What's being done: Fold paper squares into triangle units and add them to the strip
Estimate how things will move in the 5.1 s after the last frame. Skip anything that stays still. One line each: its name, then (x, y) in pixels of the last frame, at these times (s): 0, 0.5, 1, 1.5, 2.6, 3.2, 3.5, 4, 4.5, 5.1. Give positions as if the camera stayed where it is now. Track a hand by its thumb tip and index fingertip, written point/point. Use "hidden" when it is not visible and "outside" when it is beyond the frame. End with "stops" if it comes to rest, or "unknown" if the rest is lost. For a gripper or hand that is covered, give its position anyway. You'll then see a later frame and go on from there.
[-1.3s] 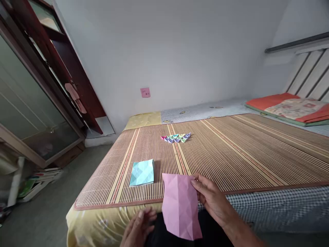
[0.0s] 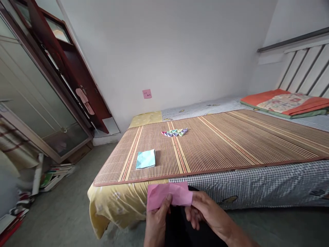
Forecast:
pink creased paper square: (169, 195) (177, 183) (167, 167) (165, 161) (173, 173) (173, 172) (175, 175) (182, 172) (176, 175) (172, 171)
left hand: (170, 193)/(172, 206) (161, 180)/(166, 186) (167, 165)/(168, 174) (168, 158)/(169, 162) (182, 171)/(179, 169) (184, 169)/(177, 164) (182, 168)/(179, 168) (160, 163)/(166, 169) (178, 170)/(179, 173) (174, 167)/(174, 171)
right hand: (184, 193)/(181, 206) (182, 185)/(184, 189) (173, 167)/(178, 172) (177, 157)/(179, 153) (191, 169)/(195, 176) (188, 167)/(190, 167) (188, 167)/(189, 174) (194, 165)/(194, 174) (188, 169)/(191, 178) (188, 176)/(187, 178)

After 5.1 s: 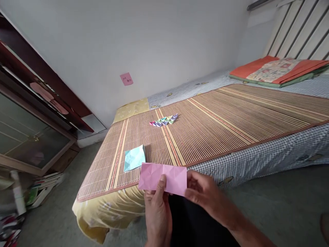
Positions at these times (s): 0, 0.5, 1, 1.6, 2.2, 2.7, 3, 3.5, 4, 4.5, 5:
pink creased paper square: (163, 178) (170, 178) (171, 179) (174, 179) (176, 183) (175, 185) stops
right hand: (182, 187)/(182, 186) (178, 188)/(185, 202) (200, 184)/(186, 174) (193, 187)/(190, 192) (191, 182)/(195, 189) (189, 180)/(192, 188) (191, 181)/(192, 189) (189, 183)/(190, 185) (185, 190)/(192, 197) (189, 184)/(183, 181) (186, 185)/(189, 192)

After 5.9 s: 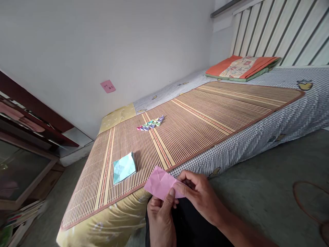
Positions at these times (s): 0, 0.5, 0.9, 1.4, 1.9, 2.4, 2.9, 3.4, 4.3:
pink creased paper square: (163, 185) (163, 182) (174, 180) (187, 212) (186, 195) (178, 187) (177, 186) (178, 187) (181, 188)
left hand: (173, 188)/(173, 195) (171, 186)/(169, 196) (175, 188)/(176, 195) (186, 201)/(196, 215) (180, 187)/(182, 183) (181, 190)/(185, 188) (182, 189)/(185, 189) (183, 189)/(187, 194) (188, 191)/(189, 201)
right hand: (173, 184)/(180, 192) (189, 179)/(191, 188) (179, 181)/(191, 190) (194, 202)/(192, 207) (198, 192)/(189, 197) (191, 188)/(196, 196) (193, 189)/(199, 195) (193, 191)/(201, 195) (183, 184)/(190, 194)

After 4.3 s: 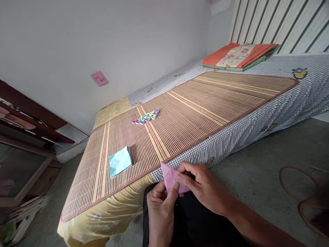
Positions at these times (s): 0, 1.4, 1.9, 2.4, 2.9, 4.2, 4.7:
pink creased paper square: (173, 179) (167, 180) (163, 179) (181, 182) (174, 178) (176, 184) (172, 186)
left hand: (180, 182)/(181, 190) (172, 183)/(175, 189) (170, 182)/(172, 185) (182, 187)/(186, 202) (175, 180)/(175, 186) (168, 176)/(170, 169) (168, 181)/(167, 169)
right hand: (175, 175)/(182, 184) (181, 162)/(189, 169) (174, 170)/(180, 178) (179, 175)/(187, 183) (176, 176)/(182, 183) (175, 172)/(179, 179) (178, 175)/(172, 177)

